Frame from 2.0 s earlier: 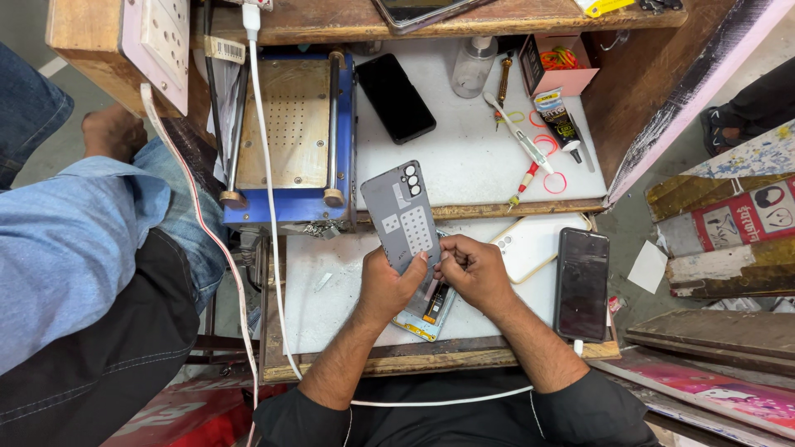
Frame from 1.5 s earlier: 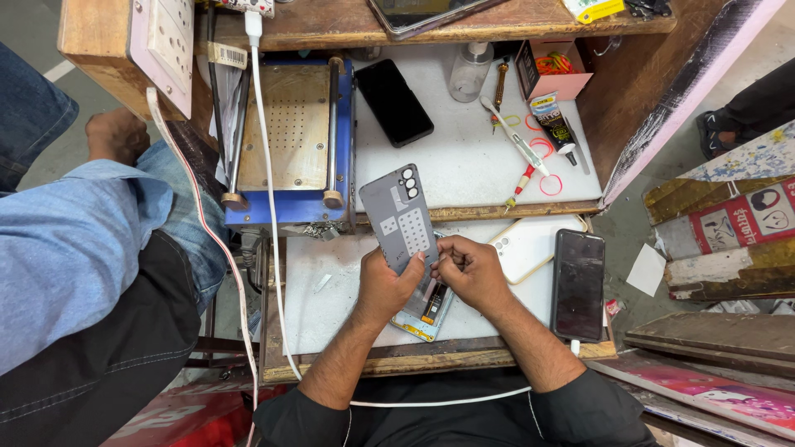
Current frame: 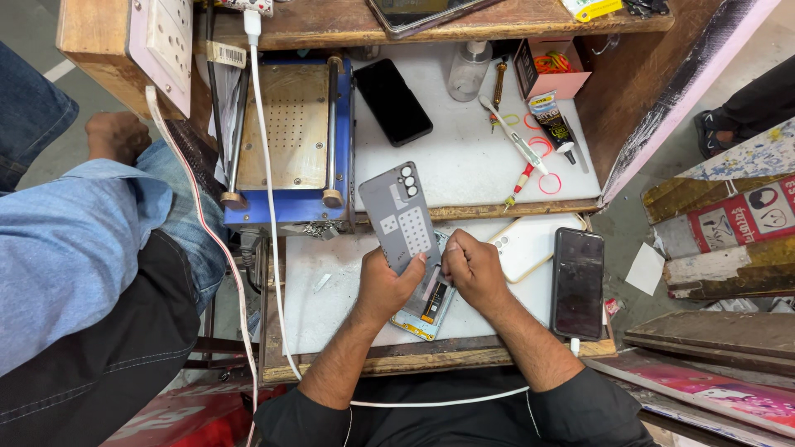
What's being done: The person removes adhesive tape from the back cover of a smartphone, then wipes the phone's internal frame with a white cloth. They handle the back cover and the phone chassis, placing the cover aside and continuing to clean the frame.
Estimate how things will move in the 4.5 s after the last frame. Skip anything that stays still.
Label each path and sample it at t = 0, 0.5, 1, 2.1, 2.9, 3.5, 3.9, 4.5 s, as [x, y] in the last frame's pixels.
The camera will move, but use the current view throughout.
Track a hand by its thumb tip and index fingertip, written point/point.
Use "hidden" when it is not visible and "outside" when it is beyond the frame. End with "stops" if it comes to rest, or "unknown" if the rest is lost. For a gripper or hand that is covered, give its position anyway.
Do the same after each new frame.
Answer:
gray smartphone back cover with white stickers: [399, 217] [425, 230] [415, 221] [424, 226] [432, 210] [393, 248] [398, 254] [393, 250]
right hand: [450, 243]/[449, 257] [450, 241]/[446, 233] [448, 253]/[449, 215] [462, 387]/[450, 365] [486, 208]/[485, 201] [446, 253]/[442, 248] [453, 245]/[446, 253] [446, 255]/[443, 253]

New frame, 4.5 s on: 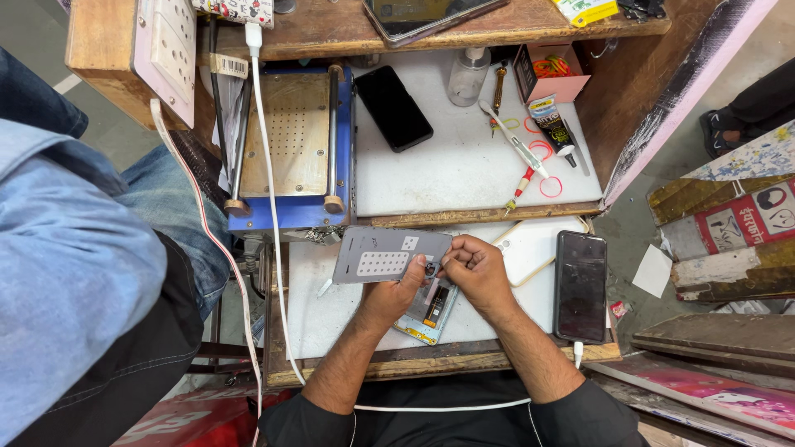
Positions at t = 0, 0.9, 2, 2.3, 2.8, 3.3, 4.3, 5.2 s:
gray smartphone back cover with white stickers: [393, 256] [396, 259] [396, 263] [394, 257] [392, 261] [392, 256] [377, 249] [379, 248]

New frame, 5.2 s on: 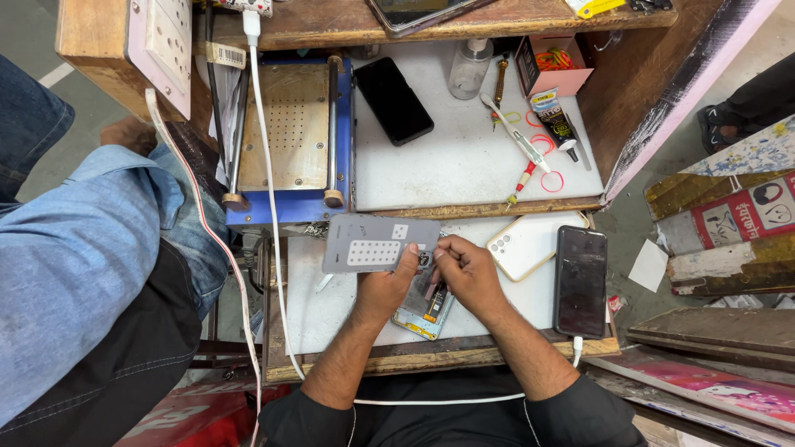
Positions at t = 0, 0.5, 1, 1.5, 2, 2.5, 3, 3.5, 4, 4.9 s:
gray smartphone back cover with white stickers: [381, 245] [388, 253] [389, 255] [358, 239] [390, 259] [381, 250] [384, 253] [387, 256] [384, 255] [348, 239]
left hand: [414, 249]/[417, 245] [417, 251]/[419, 245] [416, 251]/[418, 245] [395, 239]/[404, 242] [419, 251]/[423, 249] [413, 246]/[418, 248] [415, 247]/[421, 248] [416, 248]/[421, 248] [414, 247]/[419, 246] [384, 239]/[390, 231]
right hand: [441, 253]/[435, 258] [439, 256]/[433, 258] [441, 255]/[436, 257] [424, 272]/[427, 270] [435, 261]/[436, 258] [433, 259]/[432, 257] [434, 260]/[434, 258] [434, 260]/[434, 258] [433, 258]/[432, 257] [415, 294]/[412, 285]

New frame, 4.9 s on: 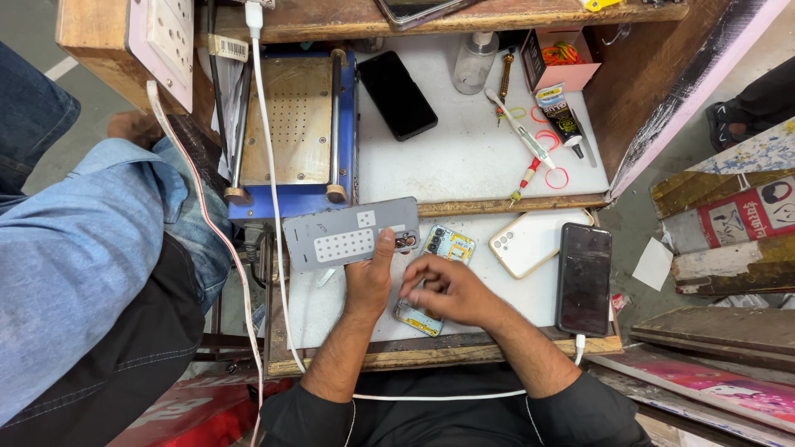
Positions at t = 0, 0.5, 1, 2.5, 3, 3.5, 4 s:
gray smartphone back cover with white stickers: [352, 233] [416, 271] [419, 275] [415, 268] [417, 269] [362, 233] [435, 231]
left hand: [388, 234]/[394, 227] [443, 257]/[445, 234] [444, 256]/[447, 230] [440, 253]/[442, 234] [442, 255]/[445, 235] [401, 237]/[412, 228] [430, 268]/[440, 260]
right hand: [418, 289]/[414, 281] [449, 247]/[443, 250] [451, 249]/[445, 251] [456, 244]/[443, 248] [456, 243]/[447, 246] [431, 338]/[421, 324] [470, 240]/[461, 236]

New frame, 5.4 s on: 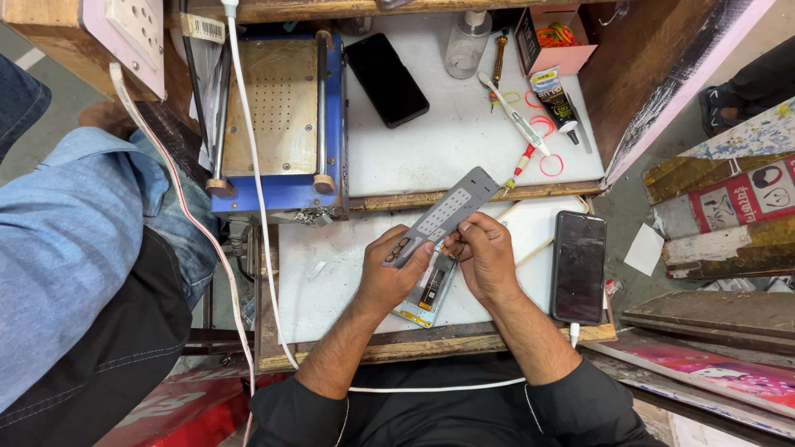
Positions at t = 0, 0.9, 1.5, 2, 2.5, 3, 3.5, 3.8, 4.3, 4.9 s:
right hand: [461, 226]/[451, 223] [457, 230]/[452, 224] [459, 225]/[449, 223] [456, 230]/[448, 225] [462, 225]/[451, 224] [456, 230]/[449, 224] [452, 236]/[448, 223] [453, 229]/[447, 219] [447, 235]/[442, 227] [444, 242]/[441, 224]

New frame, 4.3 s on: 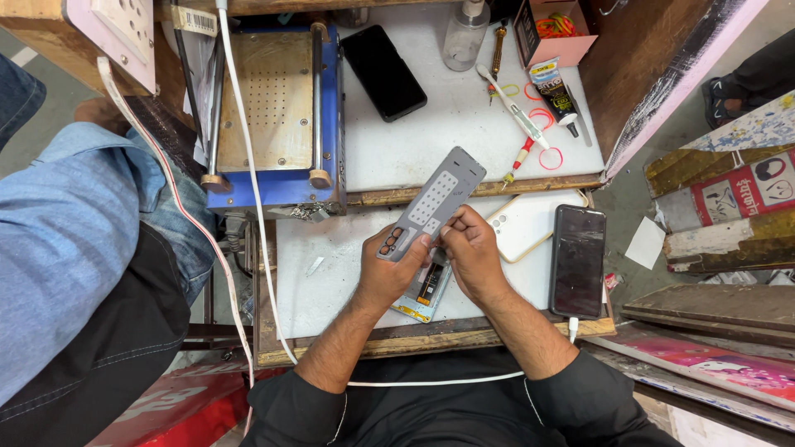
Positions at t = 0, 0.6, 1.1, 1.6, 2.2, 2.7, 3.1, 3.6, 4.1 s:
right hand: [444, 229]/[439, 221] [441, 237]/[438, 219] [453, 220]/[449, 212] [467, 210]/[451, 218] [463, 211]/[450, 214] [463, 213]/[451, 217] [463, 213]/[454, 218] [481, 204]/[468, 205] [470, 209]/[473, 182]

